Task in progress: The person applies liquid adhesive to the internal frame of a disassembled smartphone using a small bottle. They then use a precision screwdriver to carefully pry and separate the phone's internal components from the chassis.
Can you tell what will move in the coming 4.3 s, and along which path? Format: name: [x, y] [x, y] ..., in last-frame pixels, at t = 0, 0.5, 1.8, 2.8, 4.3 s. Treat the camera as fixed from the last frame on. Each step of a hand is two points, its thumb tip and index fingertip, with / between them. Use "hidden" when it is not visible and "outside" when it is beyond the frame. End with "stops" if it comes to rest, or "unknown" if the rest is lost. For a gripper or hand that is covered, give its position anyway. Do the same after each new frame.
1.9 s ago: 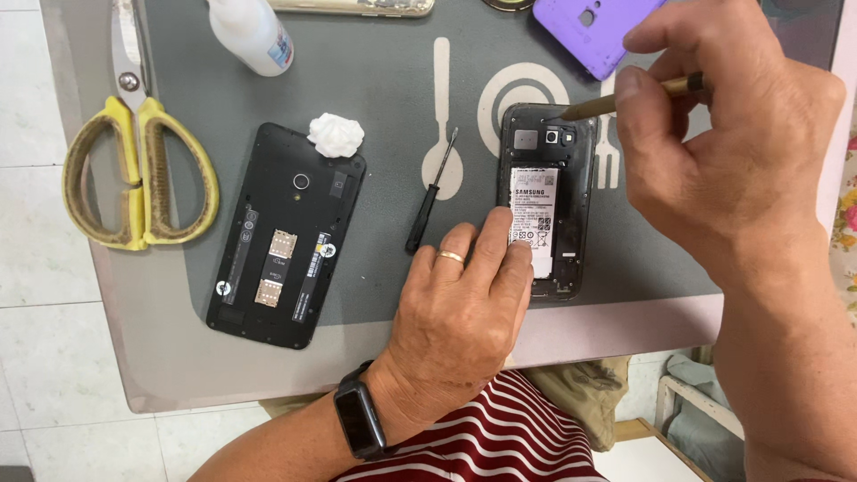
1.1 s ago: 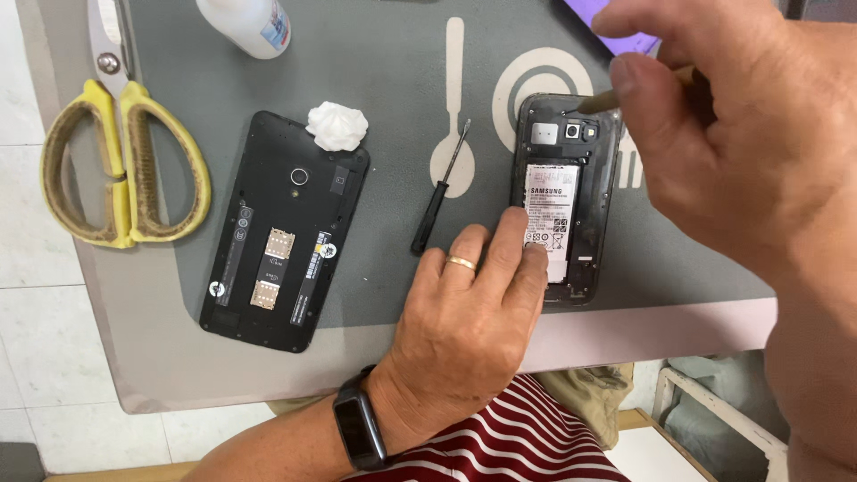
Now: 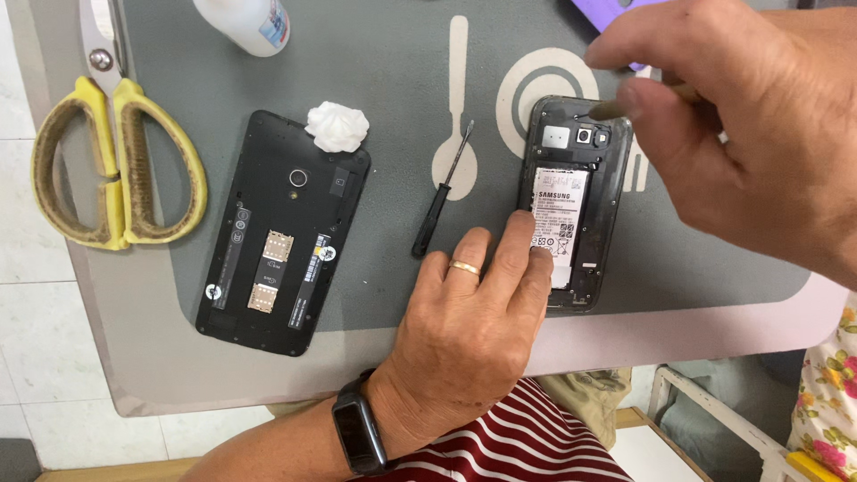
right hand: [649, 78]/[608, 50] [670, 84]/[614, 54] [654, 75]/[601, 54] [672, 88]/[614, 46] [657, 64]/[693, 91]

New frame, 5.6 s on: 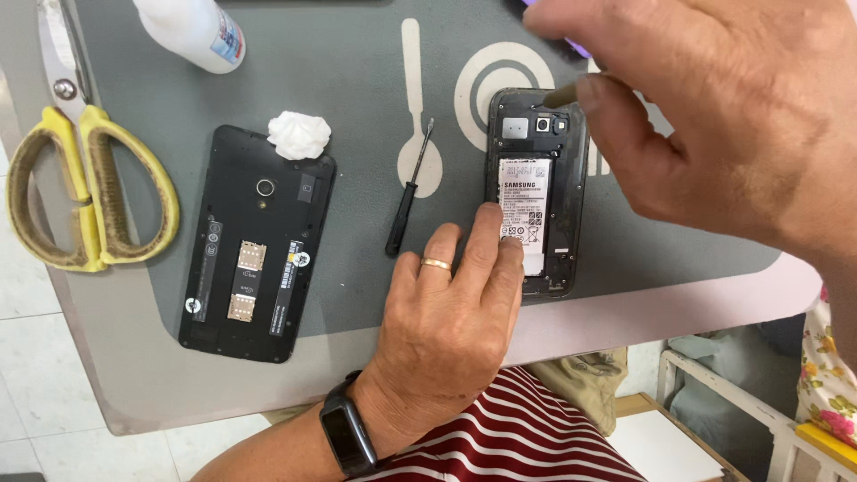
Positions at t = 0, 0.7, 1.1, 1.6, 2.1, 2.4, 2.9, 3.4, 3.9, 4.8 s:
brass precision screwdriver: [587, 90] [600, 86] [603, 85] [597, 80] [733, 200] [702, 184] [692, 182] [689, 185] [675, 182] [651, 184]
left hand: [511, 252]/[507, 240] [513, 250]/[508, 242] [510, 253]/[509, 239] [521, 248]/[513, 246] [525, 242]/[523, 245] [527, 236]/[527, 236] [526, 234]/[527, 233] [526, 233]/[528, 233] [527, 237]/[527, 235] [526, 243]/[521, 237]
right hand: [605, 67]/[549, 21] [596, 69]/[562, 28] [596, 58]/[554, 26] [596, 51]/[601, 80] [817, 162]/[825, 136] [752, 144]/[749, 138] [745, 145]/[747, 134] [740, 143]/[732, 137] [633, 166]/[659, 158] [668, 153]/[633, 136]

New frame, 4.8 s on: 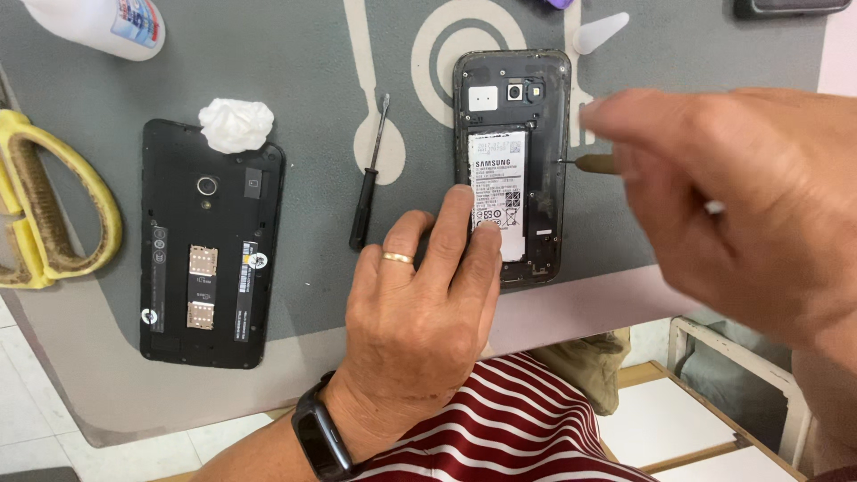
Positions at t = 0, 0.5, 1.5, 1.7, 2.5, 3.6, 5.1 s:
brass precision screwdriver: [623, 165] [632, 163] [608, 166] [652, 155] [615, 163] [671, 222] [573, 206]
right hand: [641, 128]/[599, 110] [651, 138]/[605, 88] [623, 143]/[600, 93] [612, 154]/[611, 61] [641, 135]/[599, 79] [697, 218]/[668, 167] [591, 194]/[614, 199]

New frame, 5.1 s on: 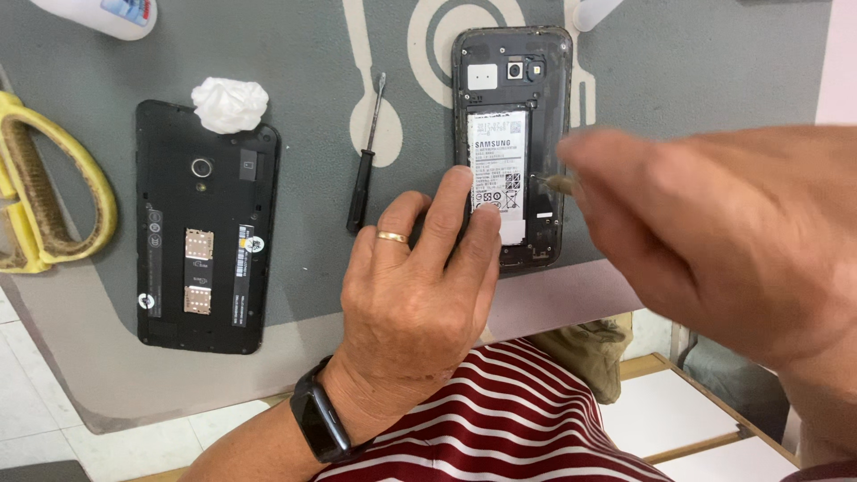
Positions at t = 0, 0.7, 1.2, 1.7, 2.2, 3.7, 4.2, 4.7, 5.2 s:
brass precision screwdriver: [569, 186] [560, 185] [553, 184] [558, 184] [562, 184] [558, 188] [563, 184] [709, 160] [814, 149]
left hand: [488, 218]/[485, 213] [483, 211]/[476, 212] [480, 217]/[472, 218] [478, 223]/[470, 221] [475, 222]/[470, 222] [472, 223]/[470, 220] [475, 225]/[471, 221] [500, 280]/[485, 244] [520, 269]/[499, 241]
right hand: [587, 172]/[610, 178] [622, 153]/[532, 155] [584, 152]/[541, 119] [580, 153]/[550, 125] [598, 150]/[546, 134] [604, 149]/[534, 121] [589, 152]/[568, 126] [743, 118]/[765, 52] [845, 184]/[832, 160]

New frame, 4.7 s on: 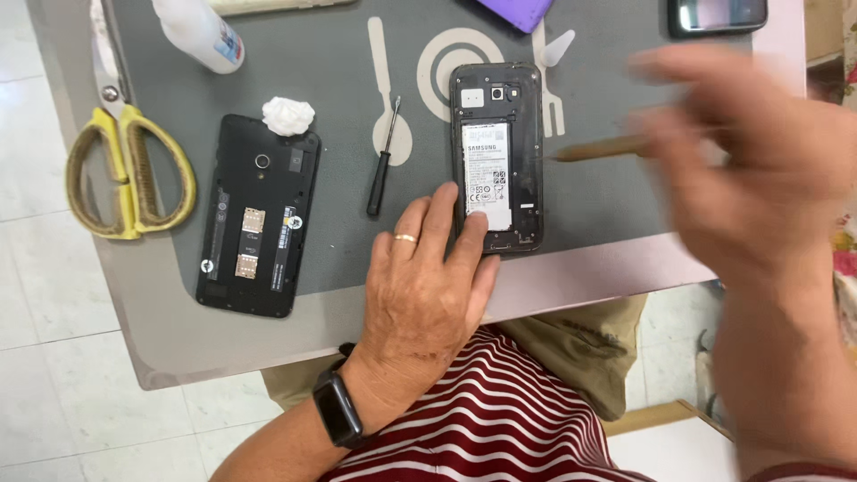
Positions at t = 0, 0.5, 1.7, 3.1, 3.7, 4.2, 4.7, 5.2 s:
brass precision screwdriver: [636, 143] [743, 149] [631, 233] [602, 216] [565, 205] [593, 211] [585, 209] [578, 206]
left hand: [491, 254]/[475, 218] [506, 241]/[487, 217] [487, 238]/[479, 218] stops
right hand: [654, 111]/[656, 64] [768, 173]/[761, 159] [665, 220]/[661, 213] [597, 206]/[588, 188] [592, 203]/[561, 186] [605, 212]/[579, 181] [573, 206]/[562, 182] [597, 205]/[566, 185]

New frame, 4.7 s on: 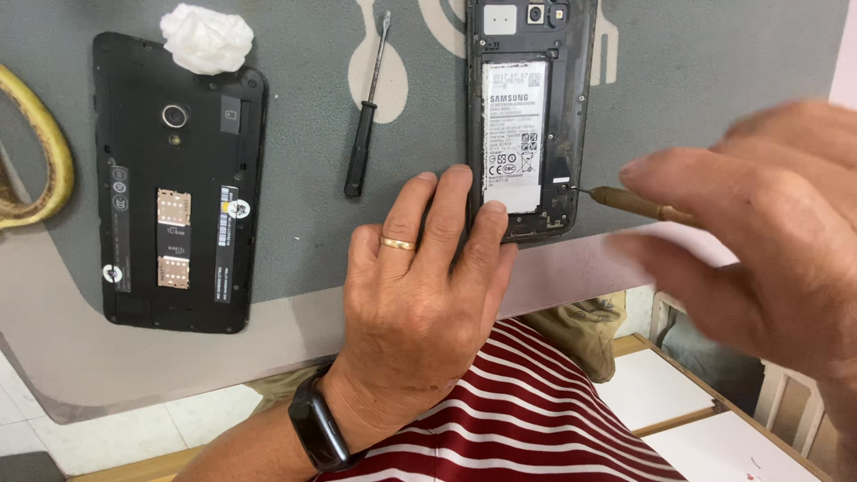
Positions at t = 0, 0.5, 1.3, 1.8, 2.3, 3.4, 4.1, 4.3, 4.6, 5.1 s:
brass precision screwdriver: [663, 212] [653, 206] [640, 208] [642, 204] [637, 209] [677, 204] [635, 206] [680, 203] [678, 250] [671, 240]
right hand: [643, 204]/[634, 170] [680, 206]/[640, 174] [659, 182]/[641, 162] [676, 182]/[641, 153] [689, 177]/[632, 145] [670, 189]/[653, 140] [669, 186]/[634, 154] [649, 199]/[659, 129] [694, 233]/[688, 202] [677, 217]/[666, 192]

